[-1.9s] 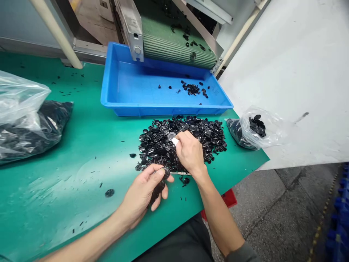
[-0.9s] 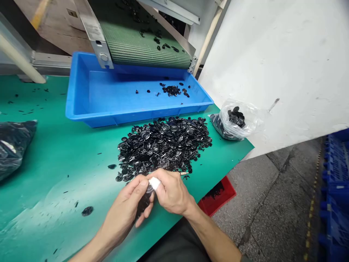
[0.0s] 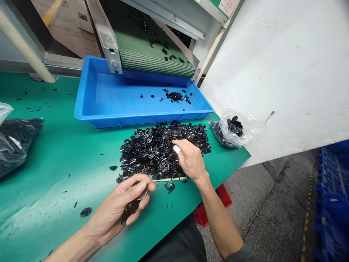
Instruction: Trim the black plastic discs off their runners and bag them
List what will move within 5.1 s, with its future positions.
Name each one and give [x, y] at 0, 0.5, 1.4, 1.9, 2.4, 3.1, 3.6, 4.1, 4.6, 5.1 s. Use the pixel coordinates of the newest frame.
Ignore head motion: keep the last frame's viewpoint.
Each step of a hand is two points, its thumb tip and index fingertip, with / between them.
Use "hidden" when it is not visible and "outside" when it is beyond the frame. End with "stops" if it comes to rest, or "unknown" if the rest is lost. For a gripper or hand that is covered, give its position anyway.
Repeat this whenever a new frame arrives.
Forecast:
handful of black plastic discs: [131, 207] [144, 200] [137, 200] [133, 200] [147, 202] [148, 194] [147, 200] [140, 196] [149, 208] [146, 214]
black plastic disc: [173, 145] [161, 175] [161, 195] [147, 179] hidden hidden hidden hidden hidden hidden
black plastic disc: hidden hidden hidden [165, 168] [168, 174] [155, 189] [161, 183] hidden hidden hidden
black plastic disc: hidden hidden hidden hidden hidden hidden hidden [180, 138] [163, 183] [165, 192]
left hand: [151, 180]/[152, 182] [161, 174]/[158, 177] [162, 192]/[157, 206] [149, 174]/[153, 173] [164, 181]/[163, 181] [165, 191]/[162, 192] [161, 181]/[161, 183] [154, 175]/[153, 181] [164, 180]/[158, 196] [167, 189]/[157, 205]
right hand: [181, 149]/[170, 143] [168, 181]/[163, 173] [169, 195]/[155, 194] [171, 171]/[163, 166] [173, 173]/[167, 166] [164, 185]/[159, 185] [186, 156]/[176, 152] [187, 140]/[178, 139] [171, 184]/[162, 177] [169, 191]/[160, 190]

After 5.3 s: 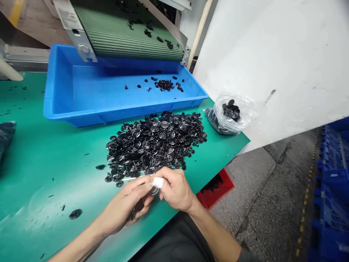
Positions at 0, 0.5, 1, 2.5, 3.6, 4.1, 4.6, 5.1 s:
handful of black plastic discs: [138, 207] [141, 201] [228, 115] [233, 111] stops
black plastic disc: [154, 189] [161, 182] hidden hidden hidden hidden hidden hidden
black plastic disc: hidden hidden hidden hidden hidden hidden [185, 141] [175, 154]
left hand: [157, 180]/[153, 195] [162, 175]/[153, 195] [247, 110]/[239, 115] [186, 181]/[180, 191] [176, 207]/[183, 209] [175, 201]/[179, 207] [171, 192]/[176, 197] [159, 162]/[164, 164]
right hand: [160, 178]/[152, 181] [181, 159]/[170, 160] [182, 152]/[178, 148] [206, 139]/[199, 133] [202, 149]/[193, 144] [184, 149]/[180, 142] [189, 146]/[184, 136] [181, 156]/[173, 150]

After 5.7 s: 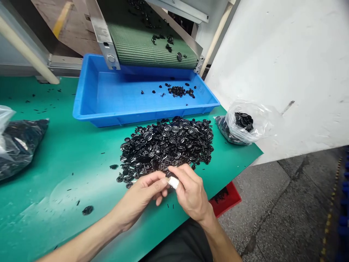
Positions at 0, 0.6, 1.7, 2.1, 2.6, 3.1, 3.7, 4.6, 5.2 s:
black plastic disc: [168, 177] [162, 184] [166, 184] [161, 184] [160, 179] hidden hidden hidden hidden
black plastic disc: hidden hidden hidden hidden [182, 139] [169, 167] [168, 182] [159, 180] [160, 180]
left hand: [170, 177]/[169, 188] [164, 176]/[163, 190] [166, 179]/[165, 189] [163, 175]/[162, 186] [161, 171]/[165, 170] [162, 169]/[165, 167] [166, 176]/[167, 175] [159, 170]/[163, 174] [161, 170]/[166, 173]
right hand: [176, 179]/[165, 169] [169, 179]/[161, 178] [175, 188]/[161, 181] [167, 182]/[158, 179] [187, 144]/[181, 136] [180, 167]/[168, 166] [174, 187]/[165, 179] [170, 176]/[163, 169] [178, 141]/[169, 140]

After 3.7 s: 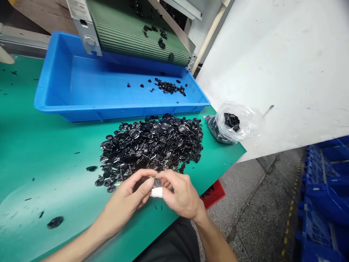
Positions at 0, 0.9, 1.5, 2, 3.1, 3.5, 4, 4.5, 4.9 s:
black plastic disc: [156, 183] [147, 181] [148, 182] [152, 185] [145, 184] [146, 183] hidden hidden hidden
black plastic disc: hidden hidden [163, 139] [160, 165] [155, 190] [156, 190] hidden hidden hidden
black plastic disc: hidden hidden hidden hidden [165, 175] [164, 176] [160, 179] [157, 183] [158, 182]
left hand: [155, 176]/[156, 176] [147, 170]/[151, 174] [149, 170]/[155, 174] [153, 174]/[159, 174] [159, 183]/[161, 179] [160, 182]/[161, 180] [160, 182]/[159, 181] [160, 187]/[160, 186] [158, 184]/[158, 184]
right hand: [163, 188]/[154, 180] [159, 176]/[152, 169] [168, 139]/[159, 138] [164, 164]/[161, 158] [168, 179]/[163, 169] [167, 178]/[164, 170] [166, 181]/[160, 174] [165, 180]/[154, 177] [167, 180]/[157, 170]

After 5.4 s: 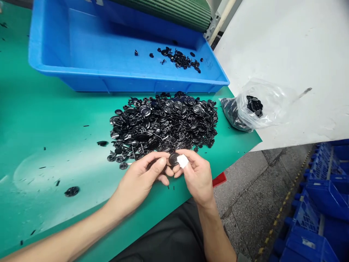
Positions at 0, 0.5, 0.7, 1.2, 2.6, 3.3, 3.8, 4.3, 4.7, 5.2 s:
black plastic disc: hidden [152, 174] [153, 175] [152, 175] [146, 175] [145, 178] [146, 178] hidden hidden hidden
black plastic disc: hidden [169, 169] [170, 170] [170, 170] [168, 164] [169, 166] [172, 167] [182, 174] [176, 184] [172, 174]
black plastic disc: [174, 159] [184, 158] [185, 159] [185, 159] [188, 155] [156, 179] [157, 179] hidden hidden hidden
left hand: [170, 158]/[172, 158] [174, 164]/[176, 159] [174, 166]/[177, 161] [173, 165]/[176, 160] [153, 152]/[168, 149] [149, 152]/[166, 149] [152, 150]/[167, 149] [176, 173]/[173, 169] [178, 187]/[160, 204] [177, 172]/[160, 193]
right hand: [180, 161]/[174, 152] [190, 161]/[185, 152] [191, 162]/[186, 152] [191, 162]/[185, 152] [193, 158]/[190, 151] [184, 170]/[172, 162] [179, 171]/[169, 166] [191, 177]/[182, 169] [176, 189]/[179, 195] [170, 179]/[177, 191]

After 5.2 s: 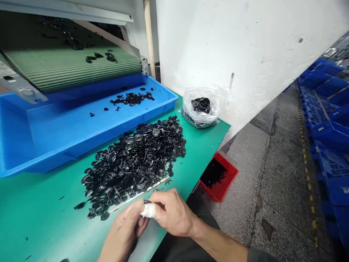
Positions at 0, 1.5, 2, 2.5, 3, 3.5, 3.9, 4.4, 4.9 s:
black plastic disc: hidden hidden hidden hidden hidden [174, 127] [177, 128] [174, 132] [150, 184]
left hand: [146, 199]/[140, 226] [155, 205]/[145, 223] [146, 200]/[139, 221] unknown
right hand: [147, 209]/[157, 216] [152, 211]/[157, 213] [140, 213]/[149, 210] [168, 214]/[176, 215] [221, 169]/[217, 178] [179, 130]/[173, 128] [182, 131]/[172, 127] [175, 137]/[170, 132] [159, 181]/[149, 183]

